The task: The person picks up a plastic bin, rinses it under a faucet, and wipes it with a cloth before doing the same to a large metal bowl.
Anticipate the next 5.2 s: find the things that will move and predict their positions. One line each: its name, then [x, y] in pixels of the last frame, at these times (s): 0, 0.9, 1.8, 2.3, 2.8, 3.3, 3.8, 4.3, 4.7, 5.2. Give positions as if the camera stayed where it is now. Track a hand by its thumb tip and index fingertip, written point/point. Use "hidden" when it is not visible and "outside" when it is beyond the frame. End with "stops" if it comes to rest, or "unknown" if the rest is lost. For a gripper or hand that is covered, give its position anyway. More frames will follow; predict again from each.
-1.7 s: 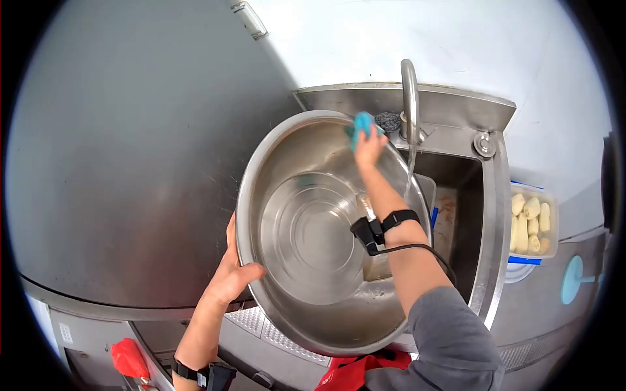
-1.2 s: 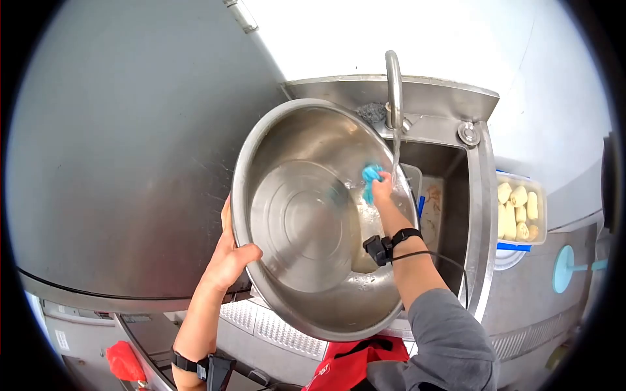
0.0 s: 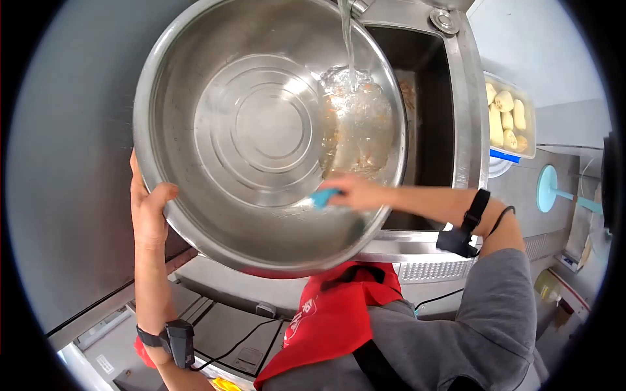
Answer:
large stainless steel bowl: [270, 135] [276, 129] [240, 149] [214, 145] [202, 166] [288, 213] [354, 216] [354, 151] [275, 150] [208, 177]
blue cleaning cloth: [325, 197] [398, 157] [383, 144] [340, 157] [352, 144] [487, 146] [566, 118] [560, 130] [463, 117] [365, 148]
left hand: [171, 190]/[159, 142] [170, 183]/[169, 150] [93, 61]/[98, 57] unknown
right hand: [330, 205]/[320, 196] [400, 165]/[407, 150] [372, 160]/[378, 143] [325, 177]/[325, 167] [338, 165]/[340, 155] [467, 164]/[468, 148] [546, 145]/[543, 125] [538, 151]/[544, 126] [445, 134]/[449, 118] [360, 153]/[360, 147]

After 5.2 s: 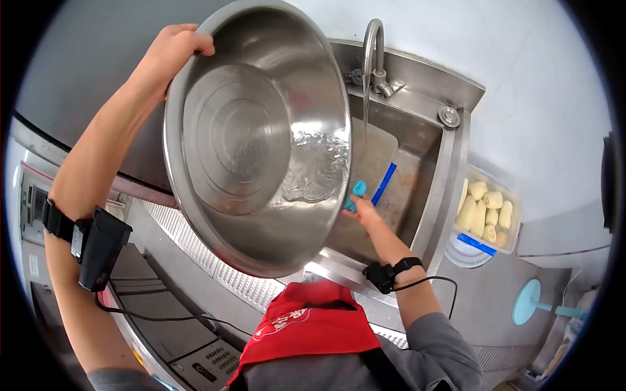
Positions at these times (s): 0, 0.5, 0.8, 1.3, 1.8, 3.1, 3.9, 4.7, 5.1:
large stainless steel bowl: [256, 139] [252, 131] [276, 143] [247, 198] [262, 266] [351, 220] [340, 218] [342, 208] [363, 194]
blue cleaning cloth: [356, 193] [320, 197] [349, 192] [411, 180] [409, 188] [399, 186] [374, 165] [375, 158] [359, 123]
left hand: [207, 47]/[211, 48] [257, 16]/[252, 25] outside/[266, 5] [126, 185]/[125, 194] [175, 282]/[177, 285] [409, 270]/[399, 229] [404, 176]/[373, 157] [410, 175]/[373, 155] [449, 273]/[422, 229]
right hand: [351, 194]/[353, 192] [303, 209]/[311, 203] [308, 209]/[309, 210] [402, 188]/[400, 189] [388, 201]/[385, 188] [396, 194]/[390, 171] [377, 179]/[363, 164] [374, 168]/[364, 155] [355, 127]/[344, 123]

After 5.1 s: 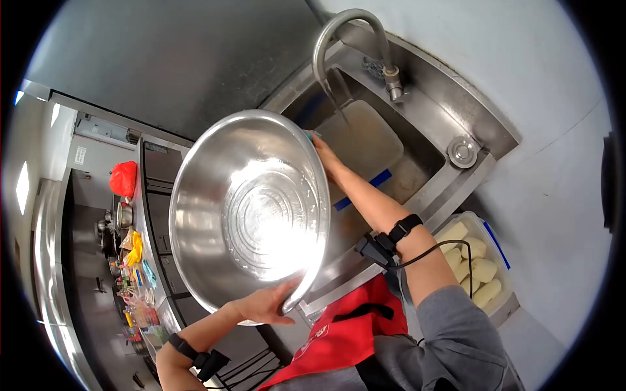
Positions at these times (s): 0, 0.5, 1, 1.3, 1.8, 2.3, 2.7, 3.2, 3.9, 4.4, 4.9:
large stainless steel bowl: [250, 215] [249, 216] [235, 220] [243, 223] [239, 215] [236, 222] [247, 227] [247, 227] [246, 202] [238, 207] [241, 219]
blue cleaning cloth: [310, 137] [312, 161] [286, 160] [291, 151] [301, 177] [285, 166] [282, 151] [292, 173] [341, 120] [355, 149] hidden
left hand: [294, 319]/[299, 269] [316, 258]/[302, 218] [308, 224]/[282, 187] [304, 288]/[295, 241] [305, 224]/[291, 191] [299, 223]/[279, 186] [299, 312]/[297, 260] [308, 258]/[300, 221] [299, 282]/[302, 238] [294, 284]/[298, 242] [187, 258]/[170, 248]
right hand: [299, 142]/[295, 134] [306, 172]/[300, 156] [282, 169]/[277, 152] [283, 156]/[280, 145] [296, 185]/[293, 169] [278, 173]/[276, 157] [271, 160]/[270, 146] [285, 181]/[283, 168] [350, 108]/[340, 111] [348, 155]/[355, 138] [314, 179]/[311, 164]

